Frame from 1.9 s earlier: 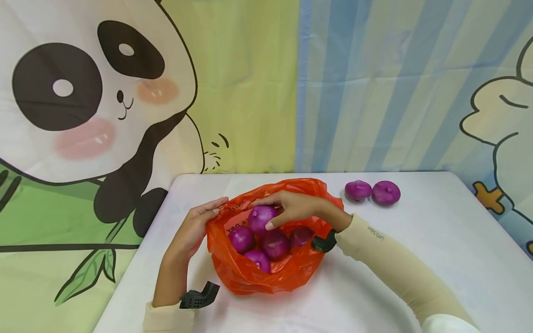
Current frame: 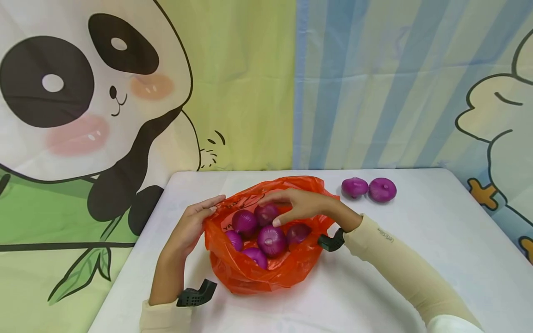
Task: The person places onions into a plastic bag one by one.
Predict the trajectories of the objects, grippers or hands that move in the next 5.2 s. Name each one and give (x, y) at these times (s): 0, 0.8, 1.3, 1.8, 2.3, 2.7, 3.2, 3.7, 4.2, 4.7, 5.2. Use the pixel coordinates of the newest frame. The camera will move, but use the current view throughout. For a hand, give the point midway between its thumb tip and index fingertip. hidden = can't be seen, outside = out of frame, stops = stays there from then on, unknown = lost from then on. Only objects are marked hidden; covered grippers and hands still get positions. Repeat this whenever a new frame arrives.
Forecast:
purple onion: (355, 187) (355, 187) (355, 187) (355, 187) (355, 187) (355, 187) (351, 187) (345, 187) (344, 186) (342, 179) (330, 166)
right hand: (263, 215) (305, 206) (320, 192) (336, 183) (349, 179) (350, 174) (343, 180) (340, 185) (338, 184) (336, 176) (325, 165)

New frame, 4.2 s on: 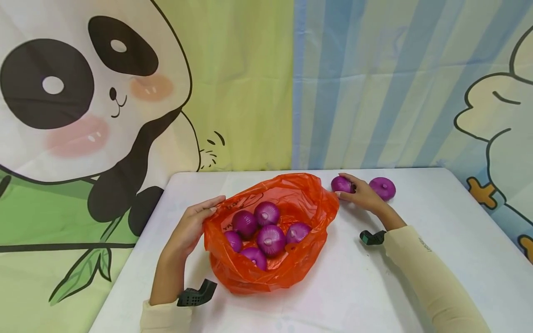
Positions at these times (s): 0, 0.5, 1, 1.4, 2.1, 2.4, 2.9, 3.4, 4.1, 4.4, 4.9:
purple onion: (342, 186) (340, 178) (329, 165) (325, 153) (303, 150) (293, 152) (272, 162) (251, 192) (248, 216) (247, 215) (248, 234)
right hand: (337, 184) (335, 176) (324, 165) (320, 151) (299, 148) (289, 149) (267, 161) (245, 193) (240, 214) (241, 213) (245, 210)

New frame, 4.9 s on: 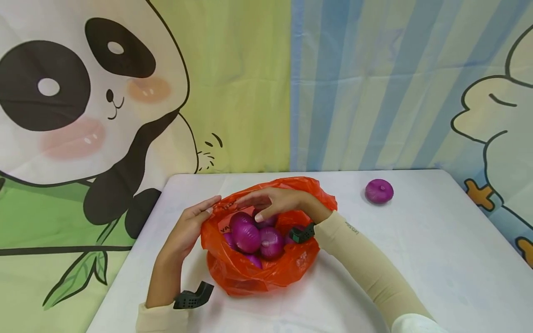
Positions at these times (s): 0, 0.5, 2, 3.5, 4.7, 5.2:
right hand: (243, 213) (247, 217) (313, 193) (404, 180) (379, 186) (376, 184)

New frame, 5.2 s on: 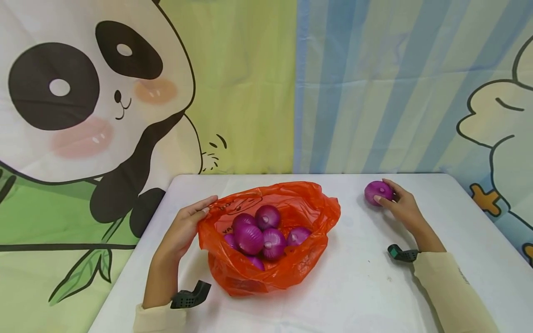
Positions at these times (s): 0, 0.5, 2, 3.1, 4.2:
purple onion: (378, 193) (369, 180) (286, 180) (276, 211) (292, 216)
left hand: (209, 204) (210, 204) (214, 205) (216, 205) (221, 206)
right hand: (379, 187) (370, 175) (285, 177) (270, 210) (281, 203)

